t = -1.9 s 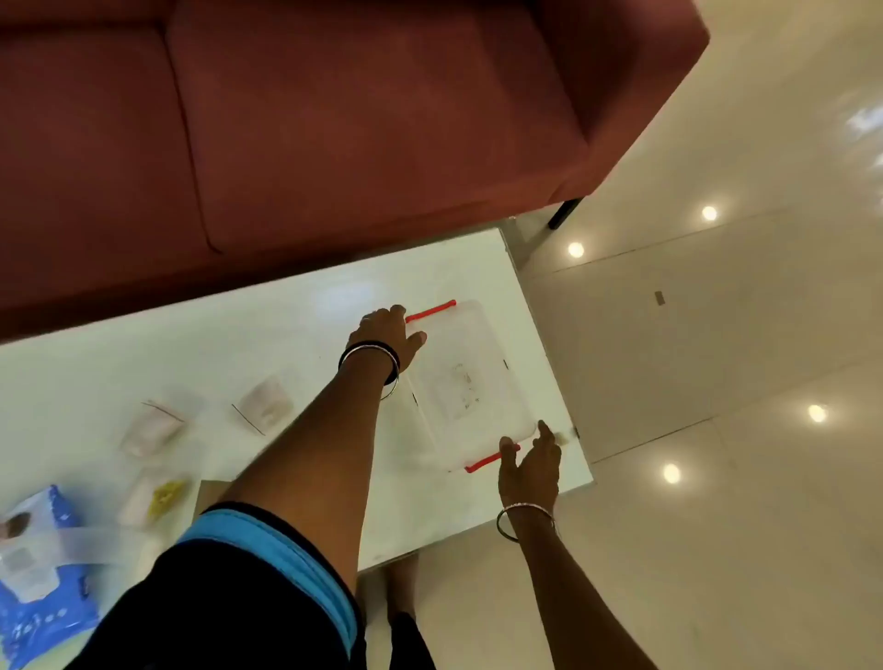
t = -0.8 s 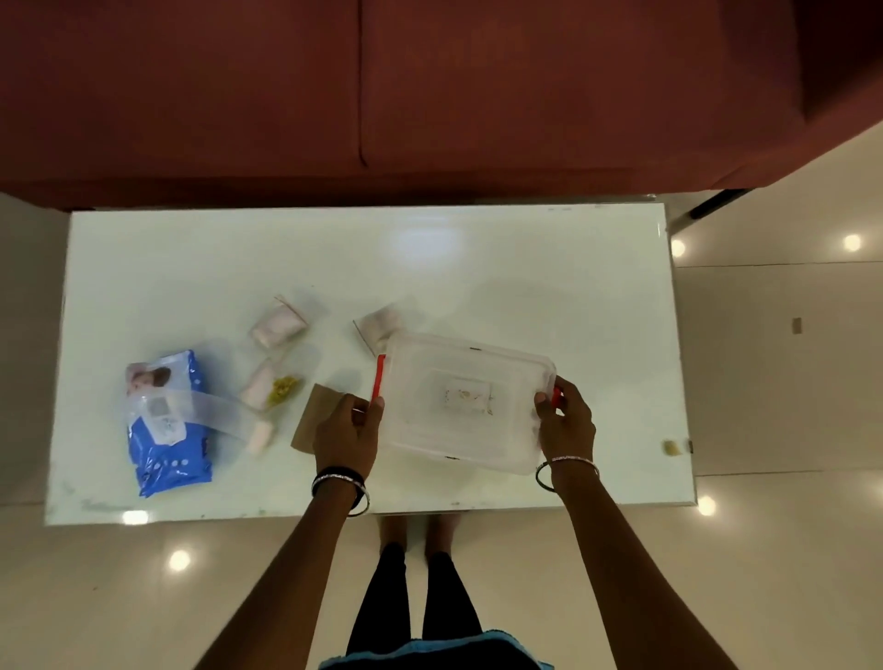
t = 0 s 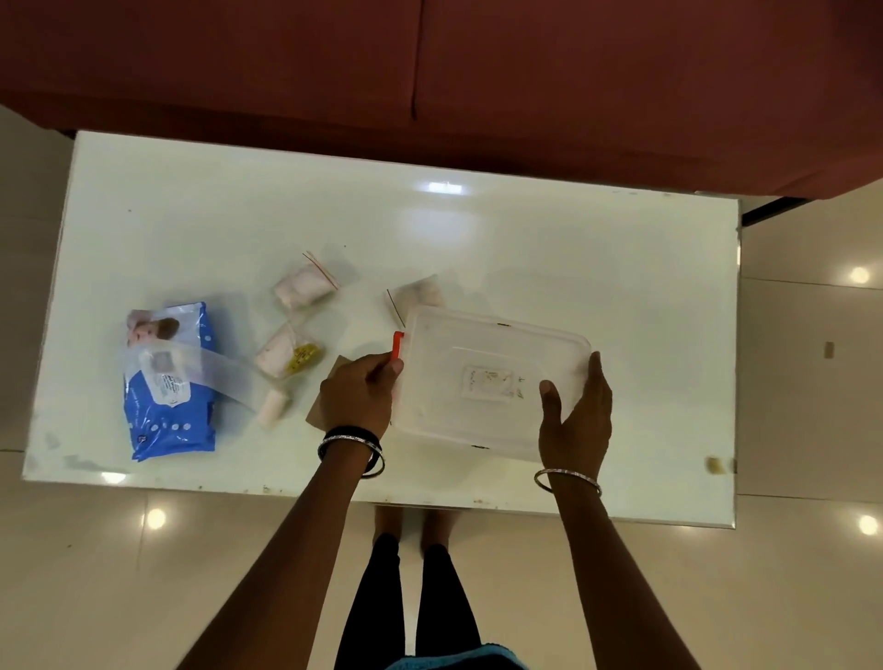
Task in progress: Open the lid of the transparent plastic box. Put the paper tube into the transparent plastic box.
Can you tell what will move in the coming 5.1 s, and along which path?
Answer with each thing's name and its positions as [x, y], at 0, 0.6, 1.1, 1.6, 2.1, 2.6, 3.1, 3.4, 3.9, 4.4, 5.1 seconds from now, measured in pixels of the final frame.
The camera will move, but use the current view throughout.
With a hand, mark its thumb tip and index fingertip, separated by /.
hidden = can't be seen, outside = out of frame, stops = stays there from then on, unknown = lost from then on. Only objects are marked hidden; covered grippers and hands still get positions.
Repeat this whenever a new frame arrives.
transparent plastic lid: [491, 383] [489, 385] [493, 386] [483, 387] [490, 384] [478, 381] [632, 409] [739, 404] [649, 341] [642, 337] [642, 337]
left hand: [392, 354]/[393, 356] [423, 386]/[386, 342] [428, 395]/[377, 347] [376, 381]/[395, 379] [395, 388]/[405, 387] [388, 392]/[399, 384] [390, 396]/[398, 387] [386, 396]/[398, 382] [391, 396]/[396, 384] [385, 389]/[393, 387] [325, 402]/[332, 394]
right hand: [552, 380]/[599, 354] [554, 381]/[595, 351] [593, 388]/[569, 399] [454, 370]/[467, 336] [398, 399]/[398, 341] [375, 403]/[400, 338] [662, 383]/[689, 363] [834, 404]/[861, 389] [680, 421]/[677, 421] [651, 406]/[663, 398] [418, 311]/[407, 274]

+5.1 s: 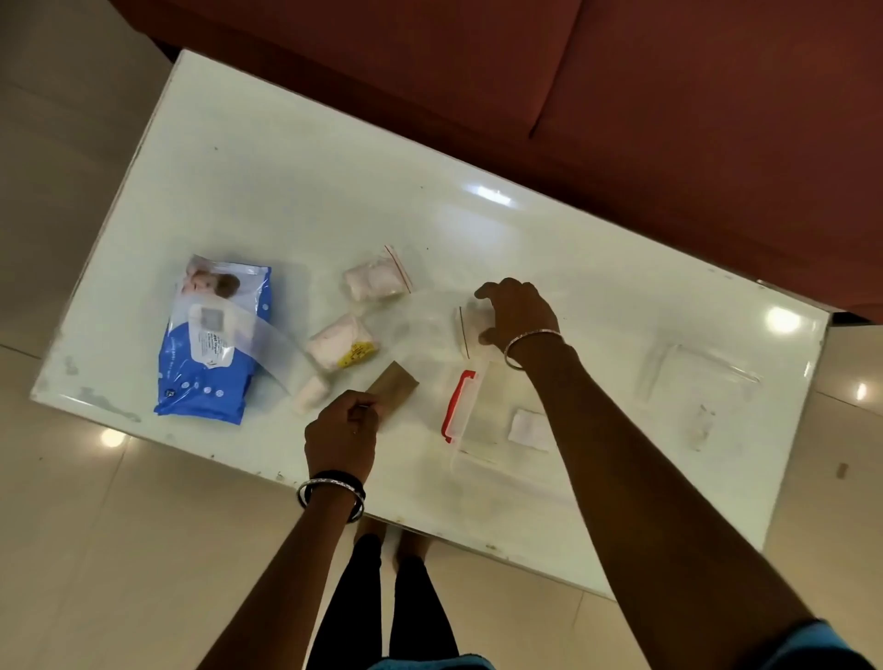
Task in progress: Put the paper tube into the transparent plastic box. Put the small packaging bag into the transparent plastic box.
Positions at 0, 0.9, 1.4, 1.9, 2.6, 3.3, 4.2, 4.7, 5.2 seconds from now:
brown paper tube: [384, 397] [383, 396] [402, 404] [522, 452] [497, 448] hidden [495, 444] stops
small zip bag with white contents: [477, 329] [510, 408] [498, 390] stops
small zip bag with white roll: [377, 278] [377, 278] [377, 278] [377, 278] [377, 278] [370, 280] [556, 399] [543, 412] [530, 407]
small packet with yellow label: [342, 344] [342, 344] [342, 344] [342, 344] [342, 344] [348, 338] [371, 366] [440, 405] [497, 415]
left hand: [370, 409]/[380, 404] [385, 405]/[374, 379] [416, 410]/[393, 383] [516, 461]/[508, 415] [453, 435]/[446, 431] [352, 354]/[329, 317] [388, 377]/[356, 361] [451, 419]/[419, 396] [513, 432]/[475, 401]
right hand: [485, 338]/[482, 297] [501, 400]/[520, 418] [504, 396]/[520, 402] [534, 453]/[541, 441] [518, 438]/[532, 449] [368, 264]/[416, 283] [563, 388]/[566, 378] [543, 391]/[557, 393] [550, 393]/[563, 405]

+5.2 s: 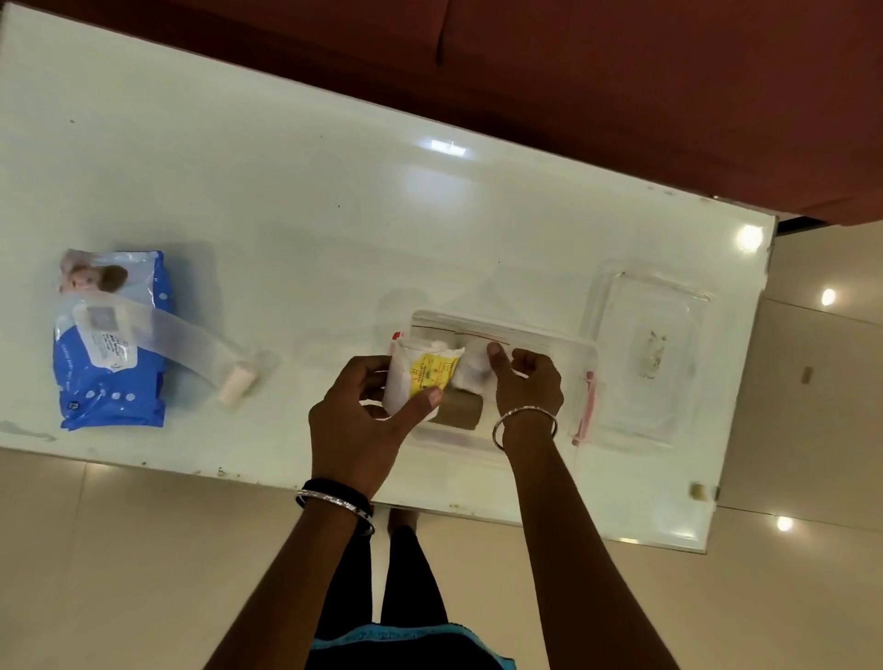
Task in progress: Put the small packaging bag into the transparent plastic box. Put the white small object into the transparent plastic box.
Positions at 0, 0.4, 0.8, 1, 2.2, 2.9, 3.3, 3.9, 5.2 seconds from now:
small packet with yellow label: [424, 376] [520, 411] [528, 402] [520, 403] [514, 408] stops
white gauze roll: [236, 384] [236, 384] [236, 384] [236, 384] [234, 383] [224, 374] [263, 368] [257, 353] [262, 348]
left hand: [439, 391]/[400, 364] [531, 440]/[501, 390] [406, 412]/[390, 372] [398, 407]/[392, 367] [171, 455]/[175, 437] [151, 374]/[149, 339] [245, 370]/[252, 349] [213, 337]/[244, 324] [217, 327]/[250, 324]
right hand: [493, 344]/[511, 354] [497, 404]/[515, 400] [509, 395]/[538, 399] [500, 401]/[544, 397] [218, 394]/[260, 380] [187, 376]/[222, 356] [234, 392]/[263, 358] [256, 355]/[269, 324] [267, 350]/[281, 325]

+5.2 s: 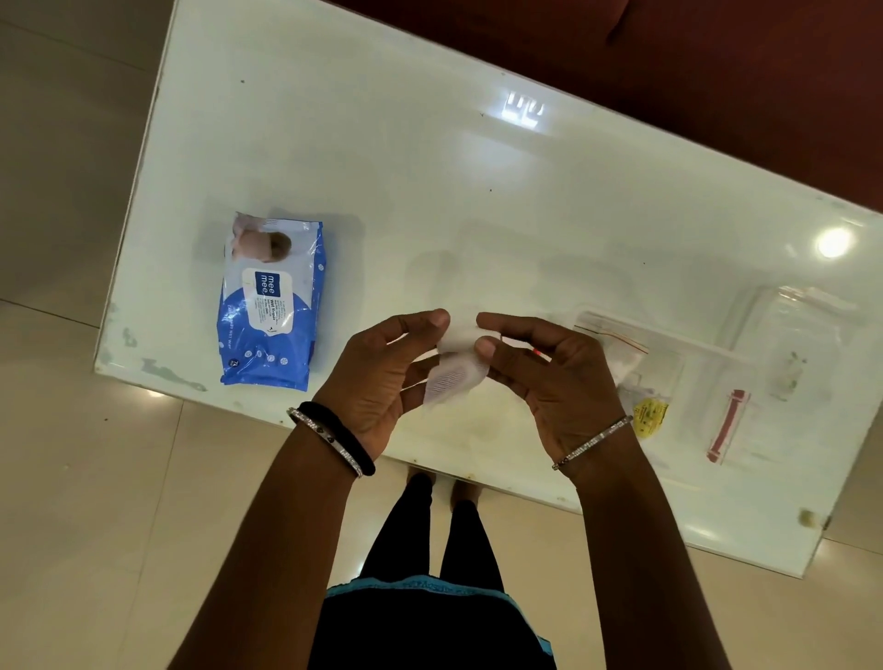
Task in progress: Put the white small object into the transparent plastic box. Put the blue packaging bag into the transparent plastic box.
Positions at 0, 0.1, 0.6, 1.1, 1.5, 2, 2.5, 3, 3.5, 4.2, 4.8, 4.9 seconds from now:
white gauze roll: [465, 341] [467, 341] [469, 362] [501, 395] [633, 406] [664, 375] [658, 370] [658, 370] hidden hidden hidden hidden
blue wet wipes pack: [270, 301] [270, 301] [270, 301] [270, 301] [270, 301] [270, 301] [270, 301] [270, 301] [271, 309] [349, 347] [625, 410] [640, 404]
left hand: [445, 321]/[451, 315] [449, 322]/[459, 327] [469, 374]/[465, 342] [497, 400]/[491, 363] [557, 403]/[550, 375] [551, 401]/[539, 378] [534, 402]/[517, 394] [309, 385]/[300, 390] [263, 358]/[271, 365] [271, 373]/[278, 376] [552, 383]/[547, 385] [575, 377]/[566, 374]
right hand: [488, 347]/[483, 319] [486, 353]/[486, 319] [493, 361]/[482, 345] [524, 404]/[517, 389] [634, 423]/[629, 410] [668, 367]/[672, 366] [673, 363]/[673, 357] [387, 292]/[379, 276] [275, 264]/[293, 217] [387, 332]/[411, 320] [701, 430]/[689, 440] [715, 428]/[700, 445]

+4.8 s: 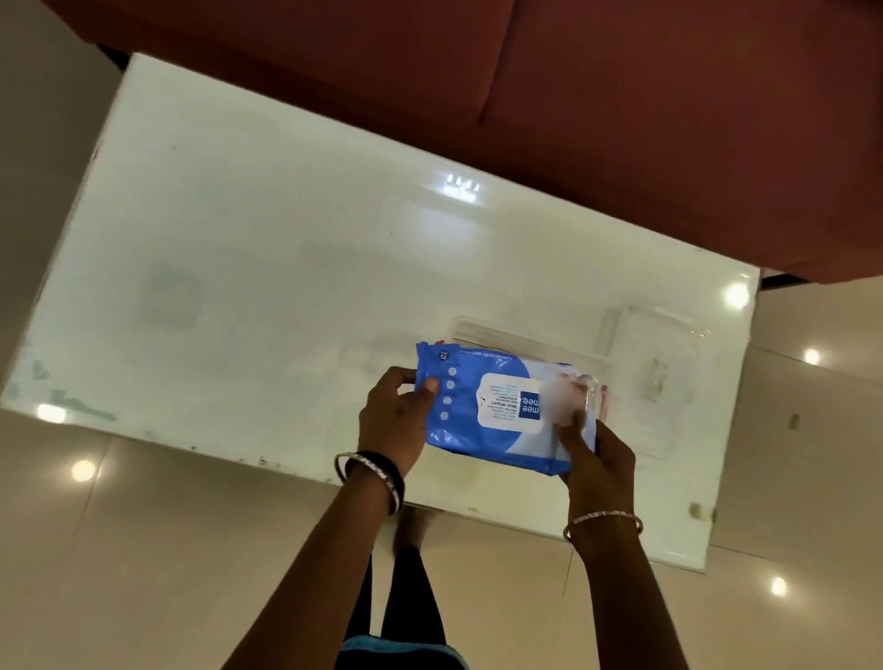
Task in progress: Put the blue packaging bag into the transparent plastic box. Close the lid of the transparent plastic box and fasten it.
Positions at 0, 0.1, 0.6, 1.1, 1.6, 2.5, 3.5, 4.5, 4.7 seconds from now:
transparent plastic lid: [654, 380] [654, 380] [654, 380] [654, 380] [654, 380] [668, 376] [544, 400] [518, 396] [516, 400]
blue wet wipes pack: [505, 406] [523, 404] [505, 387] stops
left hand: [431, 377]/[429, 382] [452, 373]/[448, 374] [472, 394]/[471, 351] [473, 418]/[474, 367] [620, 323]/[613, 326] [686, 303]/[675, 286] [457, 376]/[468, 328] [444, 359]/[432, 344] [441, 362]/[419, 349]
right hand: [559, 414]/[550, 423] [576, 414]/[569, 433] [544, 407]/[554, 412] [530, 427]/[563, 394] [661, 464]/[654, 464] [689, 443]/[665, 453] [620, 444]/[652, 411] [583, 436]/[610, 417] [583, 435]/[610, 416]

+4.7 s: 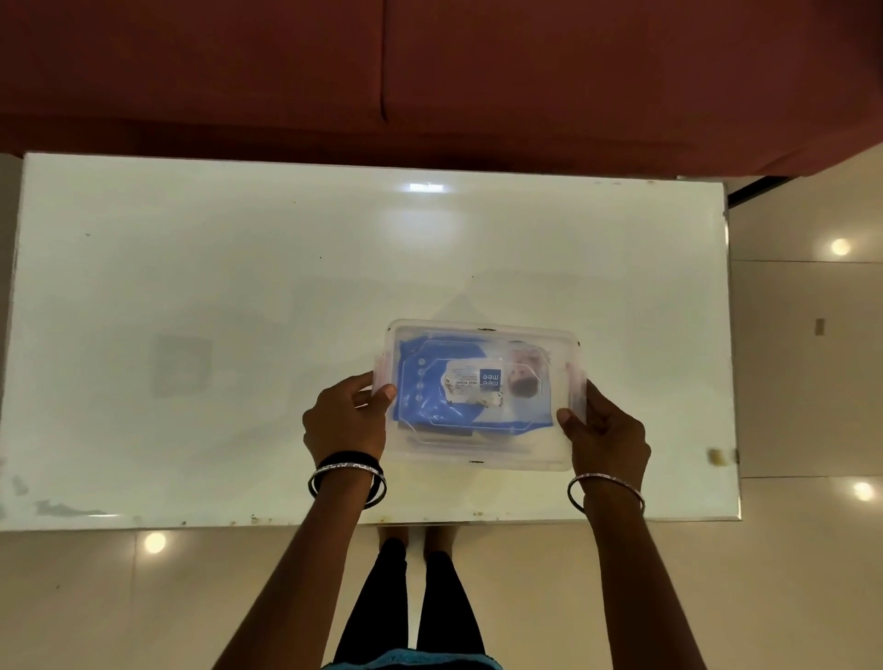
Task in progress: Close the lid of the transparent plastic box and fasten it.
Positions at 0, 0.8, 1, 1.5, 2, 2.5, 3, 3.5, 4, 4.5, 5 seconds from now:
transparent plastic box with red latches: [480, 397] [480, 397] [480, 397] [480, 397] [480, 397] [480, 397] [480, 397] [472, 392] [435, 376] [406, 345] [401, 339]
transparent plastic lid: [481, 394] [482, 392] [483, 391] [481, 390] [481, 392] [480, 392] [479, 391] [480, 391] [431, 373] [393, 335] [386, 331]
blue wet wipes pack: [472, 384] [472, 384] [472, 384] [472, 384] [472, 384] [472, 384] [472, 384] [470, 381] [431, 363] [400, 335] [396, 330]
left hand: [387, 379]/[365, 370] [391, 384]/[383, 378] [389, 380]/[377, 379] [388, 376]/[378, 392] [393, 380]/[376, 379] [391, 385]/[373, 378] [391, 382]/[370, 349] [392, 382]/[369, 351] [339, 375]/[312, 352] [301, 338]/[279, 321] [284, 327]/[281, 302]
right hand: [558, 412]/[585, 384] [554, 421]/[578, 383] [561, 415]/[593, 364] [561, 414]/[595, 363] [561, 412]/[593, 360] [551, 413]/[572, 373] [555, 416]/[563, 390] [569, 410]/[584, 372] [517, 382]/[545, 356] [476, 346]/[502, 326] [475, 359]/[505, 316]

